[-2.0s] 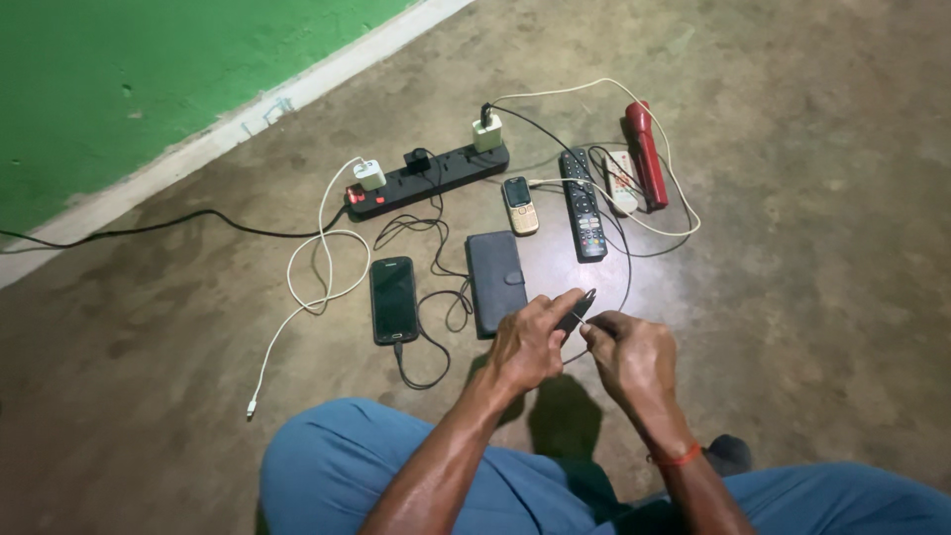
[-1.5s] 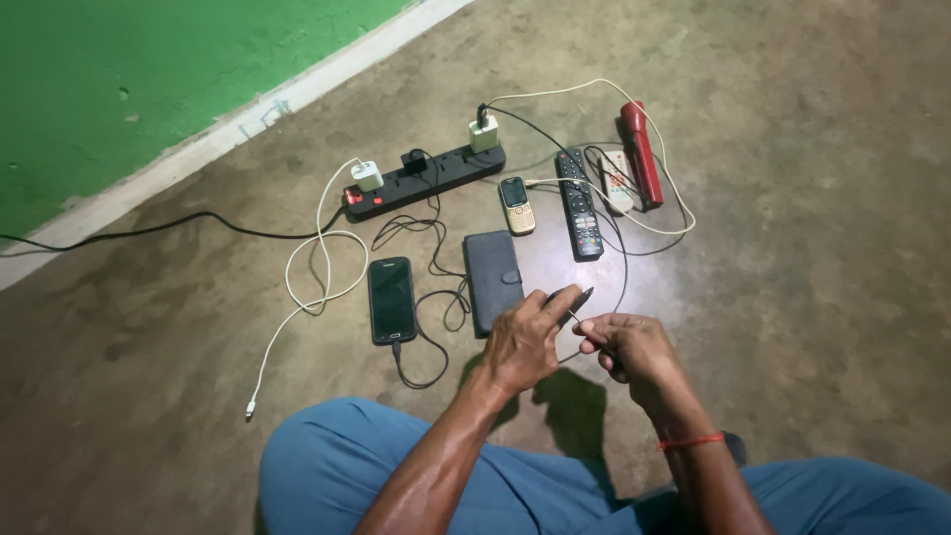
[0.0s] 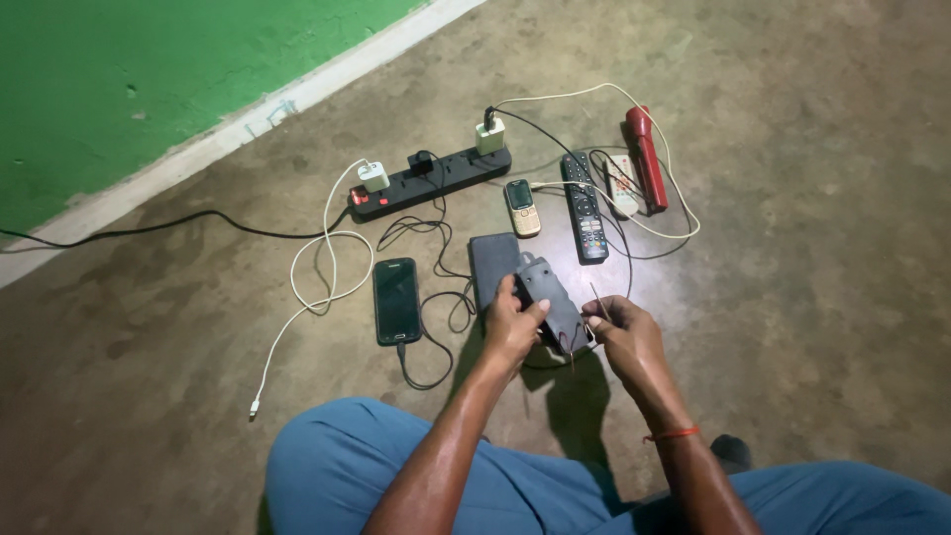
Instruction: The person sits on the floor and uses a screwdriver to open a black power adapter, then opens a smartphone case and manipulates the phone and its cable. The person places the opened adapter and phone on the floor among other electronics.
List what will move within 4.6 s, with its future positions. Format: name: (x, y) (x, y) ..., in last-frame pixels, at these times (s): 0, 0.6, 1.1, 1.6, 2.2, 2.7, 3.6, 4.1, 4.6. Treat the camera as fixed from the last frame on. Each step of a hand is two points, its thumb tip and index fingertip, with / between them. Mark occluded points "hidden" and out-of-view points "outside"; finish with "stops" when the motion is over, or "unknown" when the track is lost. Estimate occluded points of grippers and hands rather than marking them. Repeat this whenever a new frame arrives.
small screwdriver: (608, 320) (600, 319) (616, 311) (617, 322) (630, 308) (635, 311) (637, 316) stops
left hand: (546, 304)/(517, 274) (541, 295)/(518, 280) (556, 296)/(542, 278) (550, 299)/(529, 276) (531, 290)/(509, 271) stops
right hand: (592, 319)/(587, 313) (577, 329)/(578, 304) (596, 311)/(597, 308) (602, 314)/(603, 305) (617, 297)/(615, 286) (618, 294)/(621, 286) (629, 291)/(624, 288) (629, 297)/(628, 289) (624, 301)/(627, 293)

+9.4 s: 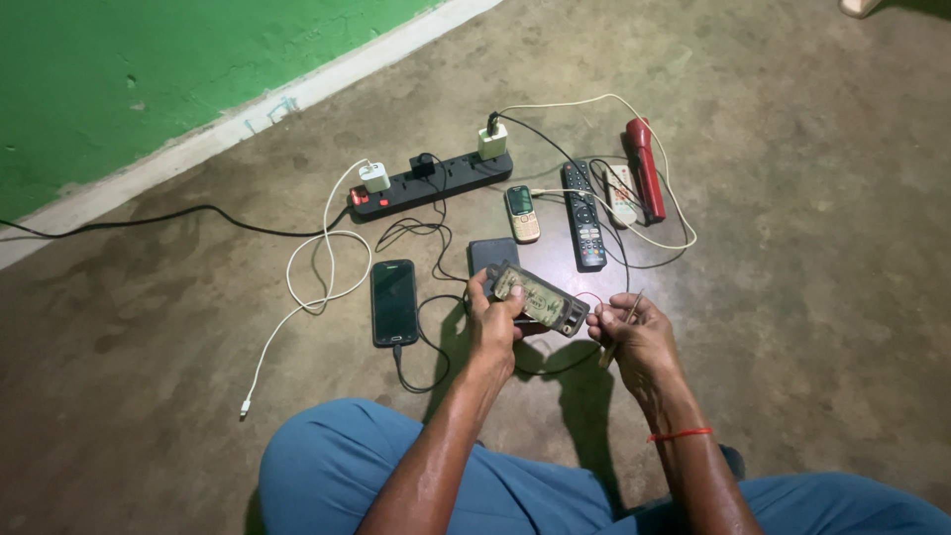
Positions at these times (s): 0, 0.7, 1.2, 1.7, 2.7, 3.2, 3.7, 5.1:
black power adapter: (539, 300) (541, 301) (539, 302) (540, 303) (542, 303) (543, 302) (544, 301) (657, 311)
small screwdriver: (621, 328) (623, 328) (622, 328) (620, 329) (624, 330) (624, 331) (636, 333) (683, 358)
left hand: (517, 290)/(492, 271) (519, 291)/(496, 272) (516, 290)/(491, 273) (519, 291)/(496, 272) (524, 292)/(499, 269) (523, 294)/(494, 271) (524, 296)/(496, 270) (553, 308)/(525, 272)
right hand: (607, 311)/(615, 299) (610, 311)/(618, 302) (609, 311)/(617, 300) (608, 317)/(616, 300) (610, 327)/(622, 311) (612, 314)/(615, 305) (629, 307)/(629, 297) (679, 325)/(668, 333)

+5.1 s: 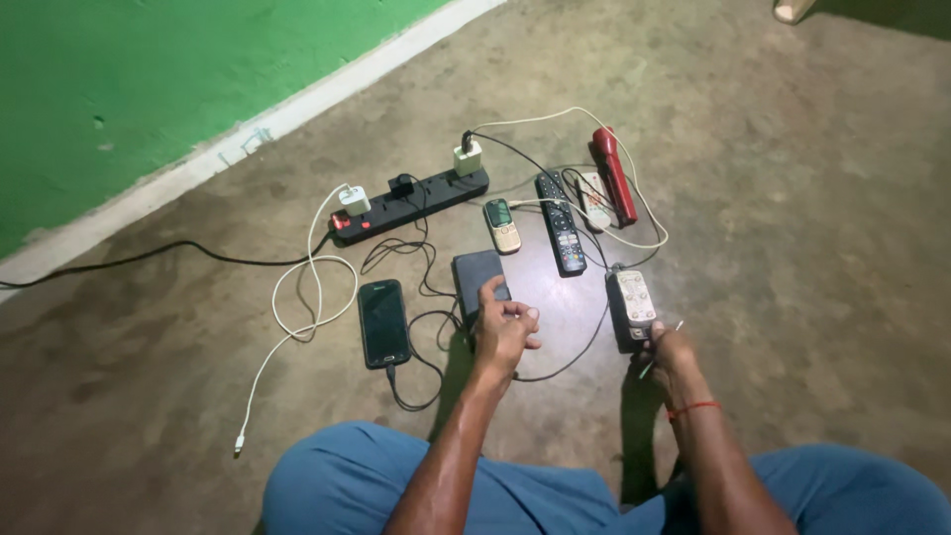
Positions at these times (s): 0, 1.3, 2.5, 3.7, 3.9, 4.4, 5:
black power adapter: (632, 306) (663, 278) (651, 283) stops
small screwdriver: (661, 349) hidden hidden hidden hidden hidden (542, 380)
black smartphone: (383, 322) (383, 322) (383, 322) (383, 322) (383, 322) (364, 325) (404, 349)
left hand: (533, 312)/(503, 279) (526, 320)/(499, 285) (394, 332)/(358, 305) (394, 320)/(356, 303) (382, 318)/(341, 306) (399, 320)/(346, 283) (413, 329)/(338, 314)
right hand: (655, 318)/(645, 327) (652, 309)/(688, 296) (535, 331)/(523, 314) (514, 347)/(503, 340) (523, 355)/(505, 339) (524, 350)/(506, 335) (498, 353)/(486, 338)

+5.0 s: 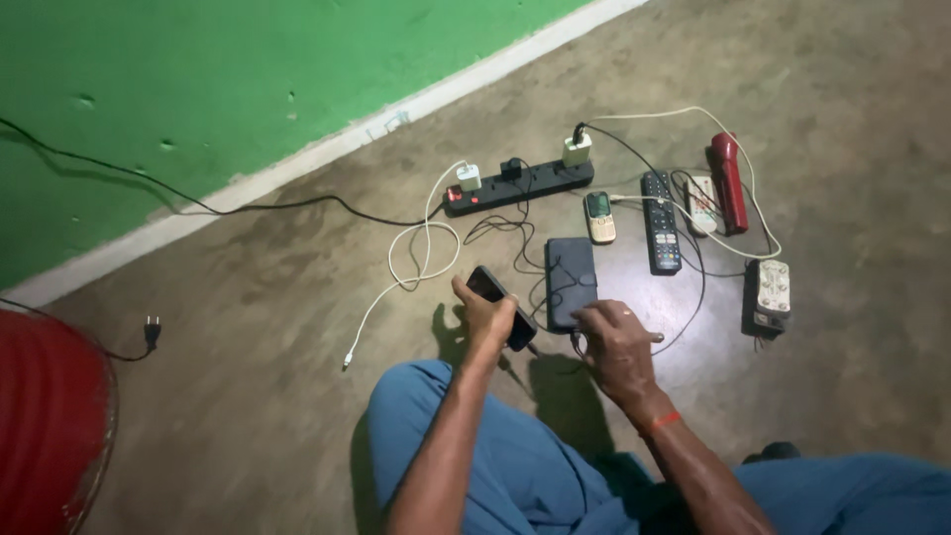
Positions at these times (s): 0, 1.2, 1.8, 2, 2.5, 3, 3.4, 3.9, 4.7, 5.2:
black smartphone: (501, 308) (491, 303) (496, 303) (510, 304) (559, 330) (586, 320) (580, 305) (589, 303) (618, 322) (624, 325)
black charging cable: (557, 285) (554, 287) (553, 290) (528, 273) stops
left hand: (511, 298)/(449, 275) (493, 296)/(458, 280) (484, 305)/(481, 270) (494, 307)/(506, 272) (555, 331)/(542, 276) (601, 307)/(567, 262) (597, 300)/(563, 262) (554, 279)/(565, 271) (595, 292)/(608, 289) (599, 291)/(610, 287)
right hand: (586, 332)/(576, 315) (552, 373)/(545, 357) (566, 360)/(562, 345) (551, 374)/(533, 347) (608, 332)/(587, 314) (615, 327)/(597, 307) (605, 321)/(593, 297) (622, 316)/(606, 302) (649, 294)/(630, 302) (653, 289)/(645, 286)

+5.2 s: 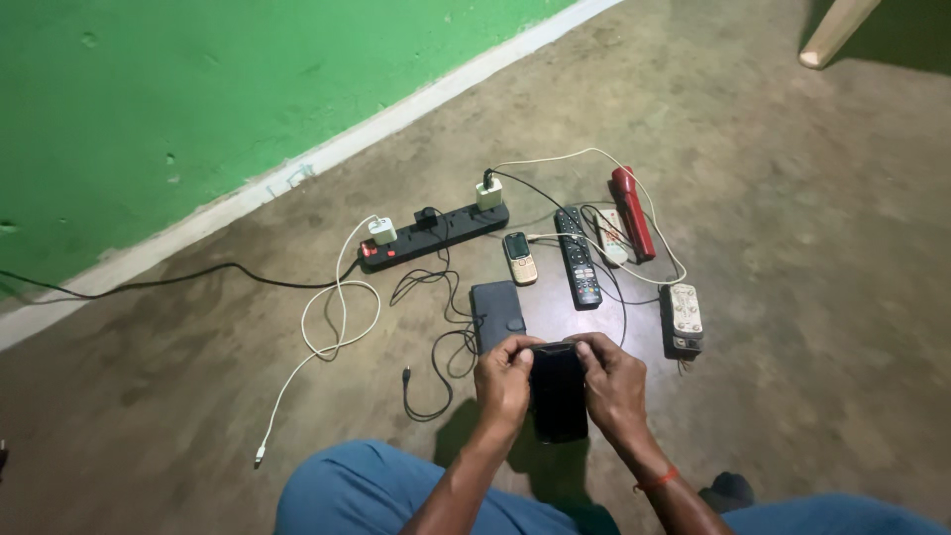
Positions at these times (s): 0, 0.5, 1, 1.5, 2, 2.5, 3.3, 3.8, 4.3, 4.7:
black smartphone: (559, 391) (566, 403) (572, 410) (571, 409) (567, 398) (558, 394) (564, 400) (562, 403) (584, 391) (587, 367)
left hand: (530, 352)/(540, 346) (531, 360)/(542, 353) (537, 362)/(550, 358) (535, 361)/(552, 355) (540, 371)/(539, 362) (530, 346)/(536, 346) (526, 349)/(538, 362) (525, 349)/(539, 364) (567, 377)/(561, 344) (550, 386)/(558, 365)
right hand: (582, 344)/(574, 341) (587, 347)/(579, 349) (592, 346)/(579, 357) (593, 347)/(581, 356) (594, 343)/(585, 342) (583, 345)/(581, 345) (588, 344)/(581, 347) (588, 346)/(579, 349) (616, 339)/(604, 347) (638, 342)/(620, 343)

